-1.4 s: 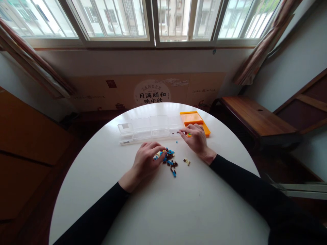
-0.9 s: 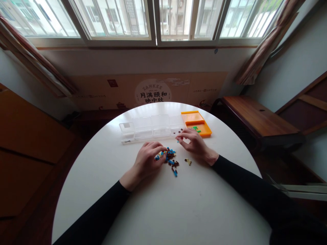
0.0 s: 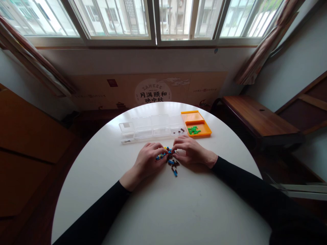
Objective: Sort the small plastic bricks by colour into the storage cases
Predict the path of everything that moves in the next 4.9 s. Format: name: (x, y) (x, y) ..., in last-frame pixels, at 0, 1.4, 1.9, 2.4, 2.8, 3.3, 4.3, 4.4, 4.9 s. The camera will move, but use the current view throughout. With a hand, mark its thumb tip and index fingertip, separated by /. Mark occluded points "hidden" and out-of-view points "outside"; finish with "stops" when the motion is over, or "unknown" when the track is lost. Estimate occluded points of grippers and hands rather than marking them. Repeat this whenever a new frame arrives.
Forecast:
small brown brick: (170, 153) (170, 150) (173, 133) hidden hidden hidden hidden hidden hidden
left hand: (167, 154)/(167, 155) (167, 151)/(167, 150) (166, 150)/(166, 147) (165, 151)/(167, 150) stops
right hand: (174, 155)/(173, 154) (172, 152)/(173, 150) (178, 135)/(178, 136) (180, 135)/(178, 134) (172, 152)/(170, 149) (171, 153)/(169, 150) (171, 153)/(170, 151) stops

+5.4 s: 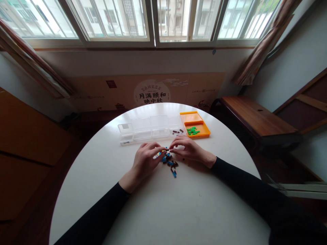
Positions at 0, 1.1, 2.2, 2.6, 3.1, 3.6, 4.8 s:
small brown brick: (168, 149) (168, 149) (176, 135) hidden hidden hidden hidden
small brown brick: hidden hidden hidden (170, 153) (169, 152) (169, 153) (174, 135)
right hand: (171, 152)/(171, 152) (171, 152)/(171, 151) (180, 137)/(177, 138) (172, 155)/(171, 155) (171, 156)/(171, 155) (170, 154)/(170, 154) (176, 137)/(176, 138)

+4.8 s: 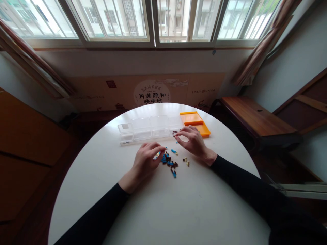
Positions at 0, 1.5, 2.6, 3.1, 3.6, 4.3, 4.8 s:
small brown brick: hidden (168, 152) (167, 150) (168, 150) (180, 130) hidden hidden
right hand: (176, 137)/(176, 138) (169, 155)/(169, 154) (168, 152)/(169, 153) (169, 152)/(169, 151) (181, 130)/(180, 131) (171, 156)/(171, 157) (170, 153)/(170, 153)

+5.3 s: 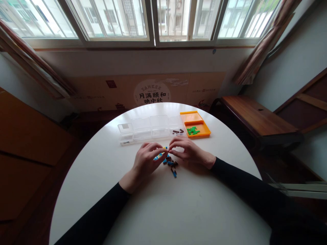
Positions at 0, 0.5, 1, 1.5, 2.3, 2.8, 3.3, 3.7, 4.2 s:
small brown brick: (168, 150) (167, 150) (167, 150) (167, 150) (181, 131) hidden hidden hidden hidden
right hand: (170, 153)/(170, 153) (168, 154)/(168, 153) (169, 152)/(169, 153) (169, 151)/(169, 152) (181, 130)/(181, 131) (175, 143)/(175, 146) (174, 156)/(173, 157) (173, 155)/(172, 156) (170, 153)/(171, 152)

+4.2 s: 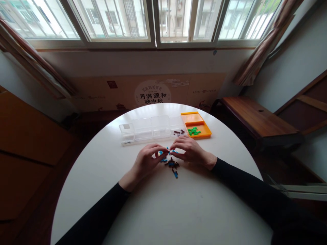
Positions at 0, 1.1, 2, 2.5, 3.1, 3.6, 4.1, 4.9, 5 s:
small brown brick: (170, 152) (181, 131) hidden hidden hidden hidden hidden hidden hidden
small brown brick: hidden hidden (171, 157) (170, 151) (169, 151) (169, 150) (169, 151) (180, 132) (180, 132)
right hand: (170, 154)/(171, 152) (182, 131)/(182, 130) (173, 159)/(172, 159) (171, 152)/(171, 153) (170, 152)/(170, 153) (170, 153)/(170, 152) (170, 153)/(170, 153) (181, 132)/(180, 133) (181, 133)/(180, 133)

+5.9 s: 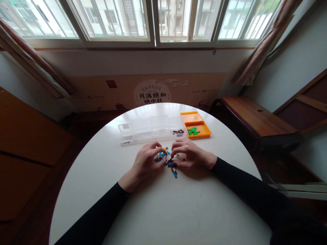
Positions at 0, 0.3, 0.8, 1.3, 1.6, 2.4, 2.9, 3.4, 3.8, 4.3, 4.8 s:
right hand: (174, 164)/(172, 161) (173, 162)/(171, 163) (171, 163)/(170, 163) (170, 164)/(170, 163) (171, 163)/(171, 162) (171, 163)/(171, 161) (173, 159)/(171, 158) (170, 155)/(172, 155) (168, 155)/(171, 155) stops

